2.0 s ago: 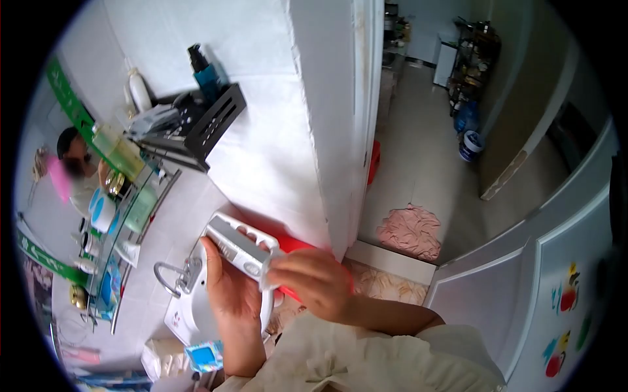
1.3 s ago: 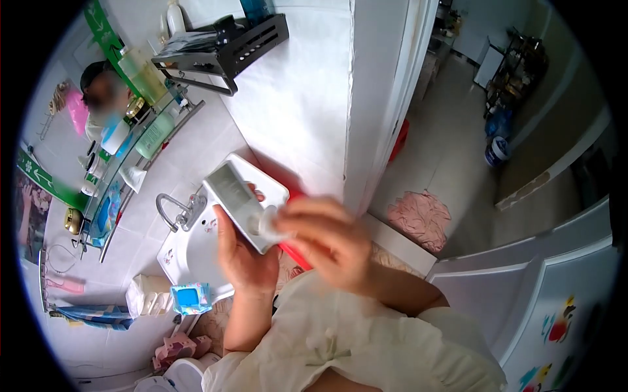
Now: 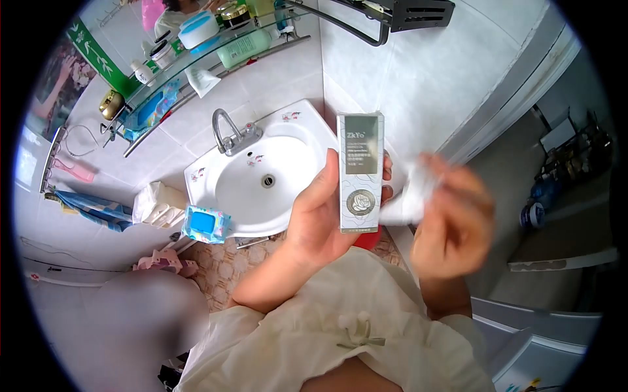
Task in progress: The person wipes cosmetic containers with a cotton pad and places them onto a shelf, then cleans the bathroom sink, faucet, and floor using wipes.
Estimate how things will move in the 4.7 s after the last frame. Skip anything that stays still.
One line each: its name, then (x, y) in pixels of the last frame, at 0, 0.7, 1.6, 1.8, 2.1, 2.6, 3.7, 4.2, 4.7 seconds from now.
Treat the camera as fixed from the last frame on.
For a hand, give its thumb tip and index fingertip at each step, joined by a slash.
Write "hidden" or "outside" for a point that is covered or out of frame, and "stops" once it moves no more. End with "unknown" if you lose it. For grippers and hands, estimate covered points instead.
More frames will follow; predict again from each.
gray and white cosmetic box: (360, 172) (332, 163) (276, 90) (277, 73) (267, 86) (270, 94) (278, 89) (266, 92) (270, 88)
crumpled white wipe: (412, 194) (312, 110) (293, 99) (268, 77) (296, 97) (270, 107) (261, 79) (259, 100) (259, 104)
left hand: (321, 148)/(373, 139) (284, 151)/(334, 123) (251, 69)/(274, 63) (256, 65)/(272, 61) (237, 68)/(266, 58) (242, 75)/(274, 66) (254, 91)/(277, 76) (239, 78)/(261, 69) (245, 67)/(274, 66)
right hand: (411, 207)/(417, 188) (332, 146)/(324, 116) (297, 118)/(292, 105) (282, 95)/(279, 80) (305, 107)/(296, 95) (279, 116)/(274, 107) (279, 84)/(267, 65) (273, 114)/(265, 95) (274, 113)/(262, 99)

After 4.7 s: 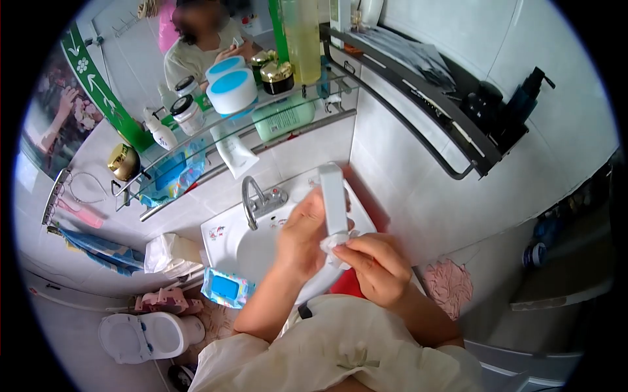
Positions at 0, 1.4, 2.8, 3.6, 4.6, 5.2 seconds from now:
gray and white cosmetic box: (334, 204) outside (351, 15) stops
crumpled white wipe: (337, 246) (396, 266) (385, 200) (335, 18) (335, 24) (340, 25)
left hand: (321, 197)/(340, 179) outside (357, 119)/(357, 106) (335, 37)/(342, 24) (337, 44)/(330, 25) (336, 35)/(337, 27)
right hand: (351, 257)/(343, 247) (407, 268)/(405, 262) (401, 191)/(396, 178) (369, 235)/(365, 225) (390, 261)/(388, 256) (379, 274)/(377, 268)

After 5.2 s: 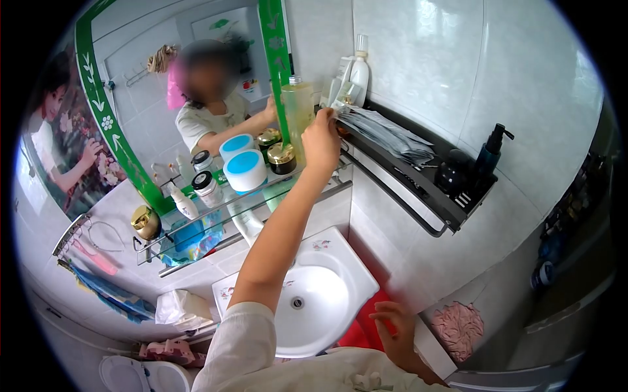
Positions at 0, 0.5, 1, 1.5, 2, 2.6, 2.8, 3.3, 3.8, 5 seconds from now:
crumpled white wipe: (334, 110) (333, 161) (344, 209) (411, 175) (421, 199) (398, 183) (392, 194) (435, 293) (483, 202) (456, 233)
blue wet wipes pack: (228, 338) (228, 338) (228, 338) (228, 338) (228, 338) (228, 338) (228, 338) (228, 338) (228, 338) (245, 338)
left hand: (330, 120)/(331, 112) (325, 159)/(328, 146) (333, 215)/(328, 188) (410, 189)/(417, 177) (412, 207)/(417, 189) (392, 191)/(406, 182) (385, 199)/(388, 186) (423, 313)/(426, 292) (334, 361)/(337, 357) (235, 340)/(229, 344)
right hand: (379, 321)/(377, 316) (377, 322)/(374, 317) (390, 294)/(384, 286) (395, 323)/(391, 317) (404, 332)/(402, 327) (412, 334)/(409, 330) (419, 329)/(416, 325) (445, 298)/(446, 290) (480, 212)/(481, 197) (453, 249)/(462, 232)

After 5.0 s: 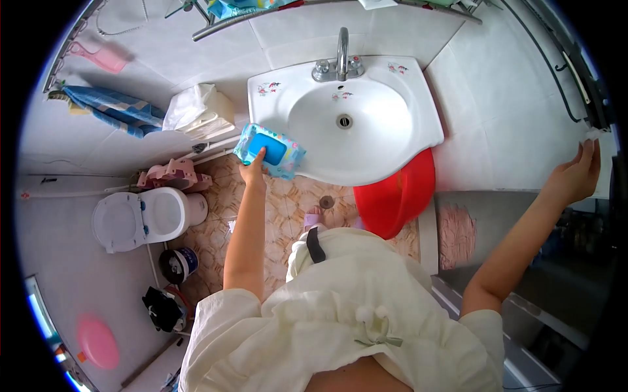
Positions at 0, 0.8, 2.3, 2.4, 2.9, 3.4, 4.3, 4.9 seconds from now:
crumpled white wipe: (593, 136) (394, 174) (317, 142) (321, 138) (349, 131) (328, 152) (318, 130) (287, 146)
blue wet wipes pack: (270, 151) (218, 208) (250, 207) (254, 201) (260, 207) (260, 214) (253, 229) (252, 218)
left hand: (263, 149)/(252, 154) (201, 204)/(217, 196) (231, 213)/(246, 204) (234, 208)/(248, 200) (237, 212)/(253, 204) (237, 219)/(252, 210) (234, 236)/(247, 226) (234, 222)/(247, 214)
right hand: (589, 146)/(594, 141) (404, 176)/(403, 168) (322, 149)/(319, 147) (324, 144)/(321, 142) (351, 137)/(346, 134) (331, 155)/(327, 152) (322, 129)/(318, 124) (296, 167)/(288, 150)

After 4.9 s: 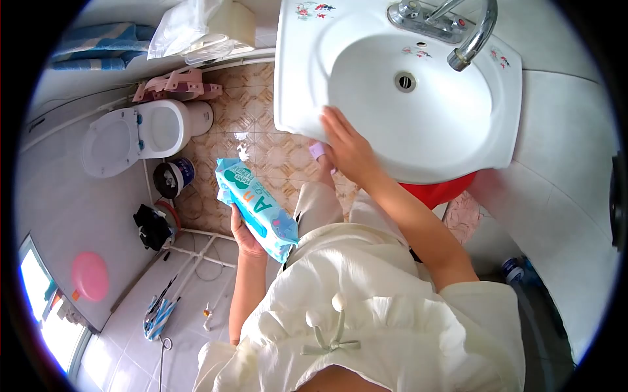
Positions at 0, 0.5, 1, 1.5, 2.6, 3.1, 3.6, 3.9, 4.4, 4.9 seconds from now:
crumpled white wipe: (325, 111) (317, 109) (310, 108) hidden hidden hidden hidden hidden hidden outside
right hand: (330, 143)/(325, 117) (341, 158)/(334, 134) (318, 135)/(308, 111) (291, 115)/(282, 86) (268, 24)/(275, 12) (271, 32)/(286, 24) (269, 123)/(276, 107) (273, 42)/(288, 33) (298, 138)/(302, 135) outside

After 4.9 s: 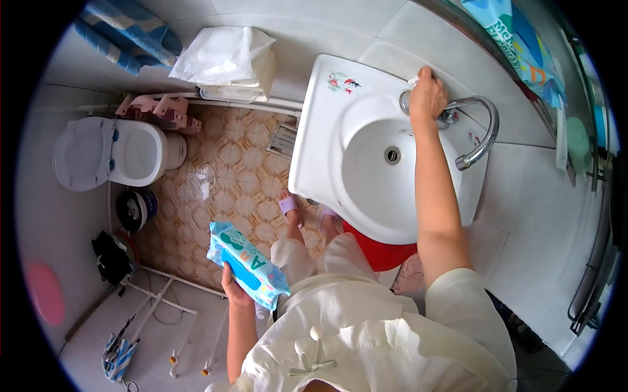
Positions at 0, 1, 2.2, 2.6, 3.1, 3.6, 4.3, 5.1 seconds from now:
crumpled white wipe: (415, 80) (427, 92) (385, 96) (353, 112) (328, 149) (327, 168) (369, 190) (419, 137)
blue wet wipes pack: (247, 265) (244, 260) (247, 262) (257, 267) (276, 273) (277, 280) (280, 284) (295, 281)
left hand: (223, 262)/(238, 249) (222, 258)/(236, 246) (225, 259)/(239, 244) (234, 263)/(249, 249) (252, 270)/(268, 254) (254, 279)/(269, 261) (256, 285)/(271, 267) (275, 282)/(288, 263)
right hand: (424, 81)/(423, 74) (404, 97)/(408, 92) (373, 107)/(370, 97) (347, 129)/(343, 119) (329, 171)/(317, 165) (326, 195)/(315, 186) (377, 191)/(372, 174) (416, 153)/(420, 143)

